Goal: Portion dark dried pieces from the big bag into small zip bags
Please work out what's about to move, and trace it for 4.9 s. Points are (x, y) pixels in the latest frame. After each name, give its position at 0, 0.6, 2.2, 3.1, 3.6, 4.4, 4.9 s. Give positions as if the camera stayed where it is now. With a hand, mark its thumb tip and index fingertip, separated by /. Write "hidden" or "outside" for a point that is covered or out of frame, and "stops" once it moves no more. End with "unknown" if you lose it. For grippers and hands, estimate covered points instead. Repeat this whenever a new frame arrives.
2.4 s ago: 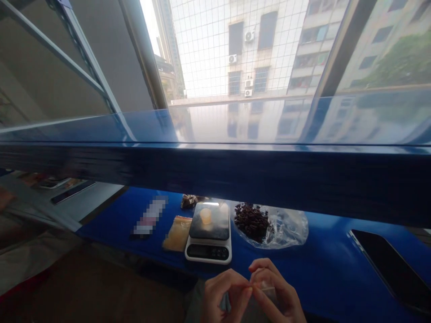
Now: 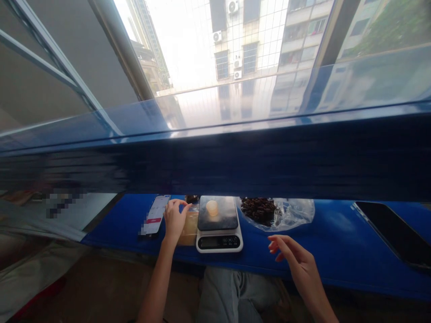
small clear zip bag: (193, 199) (193, 199) hidden (206, 283) (195, 322) outside outside
right hand: (276, 238)/(266, 242) (269, 242)/(263, 244) (266, 248)/(263, 246) (222, 266)/(221, 245) outside/(211, 319) outside/(225, 311) outside

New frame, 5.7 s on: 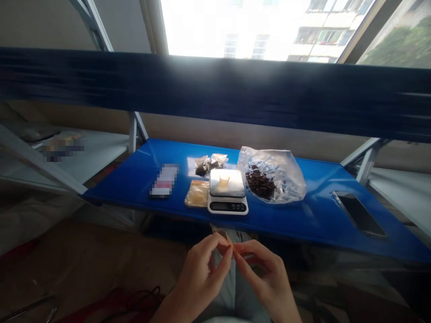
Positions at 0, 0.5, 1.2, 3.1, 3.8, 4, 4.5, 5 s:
small clear zip bag: (226, 244) (241, 230) (240, 229) (267, 210) (265, 167) stops
left hand: (230, 247)/(233, 254) (244, 242)/(243, 257) (244, 239)/(237, 253) (257, 209)/(261, 215) (258, 173)/(257, 168) (263, 160)/(261, 158) (264, 159)/(268, 158) (264, 160)/(267, 159)
right hand: (232, 254)/(229, 252) (244, 246)/(238, 244) (247, 243)/(243, 238) (267, 201)/(253, 203) (273, 162)/(271, 162) stops

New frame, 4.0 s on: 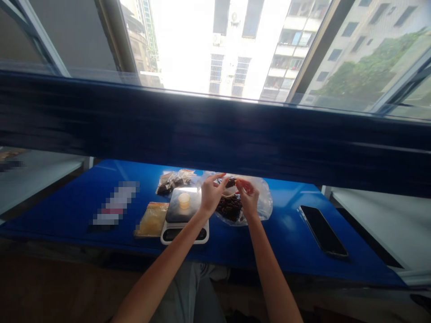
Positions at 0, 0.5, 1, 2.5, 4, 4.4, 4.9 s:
small clear zip bag: (231, 187) (234, 184) (233, 183) (234, 185) (220, 177) (221, 181) (223, 181)
left hand: (227, 178)/(227, 176) (230, 176)/(233, 176) (229, 178)/(233, 177) (228, 181)/(230, 182) (225, 176)/(218, 172) (229, 183)/(224, 175) (238, 183)/(229, 174)
right hand: (237, 181)/(236, 182) (241, 179)/(239, 180) (240, 180)/(239, 181) (240, 180)/(239, 181) (228, 187)/(225, 175) (230, 186)/(228, 173) (231, 188)/(226, 177)

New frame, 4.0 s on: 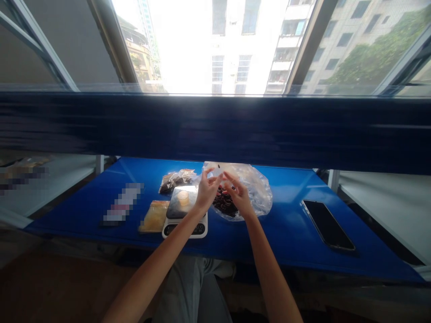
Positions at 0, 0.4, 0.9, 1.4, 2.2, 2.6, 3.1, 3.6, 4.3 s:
small clear zip bag: (217, 174) (218, 178) (221, 178) (222, 179) (224, 178) (226, 176) (225, 175) (230, 174) (216, 199)
left hand: (222, 173)/(216, 169) (226, 180)/(222, 172) (234, 180)/(226, 171) (236, 180)/(232, 174) (220, 163)/(237, 174) (216, 162)/(233, 169) (220, 159)/(233, 169) (225, 159)/(231, 164) (198, 192)/(203, 188)
right hand: (225, 184)/(222, 172) (227, 183)/(225, 171) (227, 184)/(223, 174) (227, 184)/(222, 175) (231, 181)/(225, 173) (233, 180)/(225, 176) (231, 181)/(223, 177) (234, 180)/(224, 178) (236, 186)/(227, 186)

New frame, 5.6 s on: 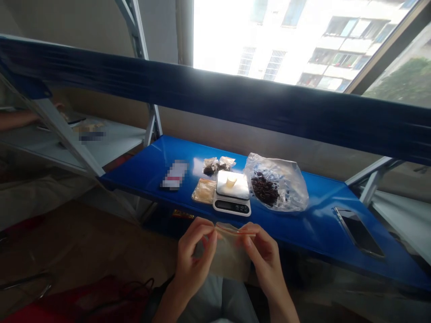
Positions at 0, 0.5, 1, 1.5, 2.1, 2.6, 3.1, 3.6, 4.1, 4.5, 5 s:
small clear zip bag: (230, 249) (237, 249) (263, 279) outside outside (247, 280) (232, 251) (220, 251) (219, 267) outside (237, 302)
left hand: (214, 233)/(221, 244) (222, 226)/(228, 239) (250, 258)/(250, 267) outside outside (240, 262)/(242, 272) (222, 235)/(225, 244) (217, 243)/(219, 251) (209, 250)/(212, 257) (225, 316)/(232, 309) (228, 282)/(238, 280)
right hand: (241, 236)/(238, 240) (253, 234)/(251, 241) (281, 260)/(275, 266) outside outside (248, 265)/(246, 270) (236, 249)/(232, 249) (224, 245)/(225, 249) (226, 257)/(225, 265) (244, 295)/(244, 308) (240, 289)/(240, 297)

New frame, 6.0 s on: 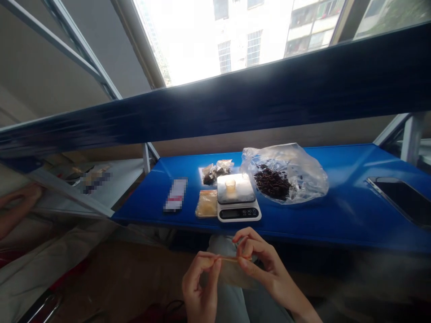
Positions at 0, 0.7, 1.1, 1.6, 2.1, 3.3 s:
small clear zip bag: (233, 272) (205, 208) (206, 201) stops
small zip bag of dark pieces: (208, 176) (208, 176) (208, 176) (208, 176) (206, 176) (264, 293)
left hand: (219, 260)/(221, 273) (201, 214)/(195, 208) (200, 202)/(196, 196) (198, 199)/(191, 190) (209, 173)/(206, 170) (249, 271)/(251, 262)
right hand: (239, 260)/(248, 273) (282, 201)/(287, 188) (328, 191)/(342, 183) (332, 193)/(339, 186) (331, 194)/(328, 192) (284, 296)/(268, 293)

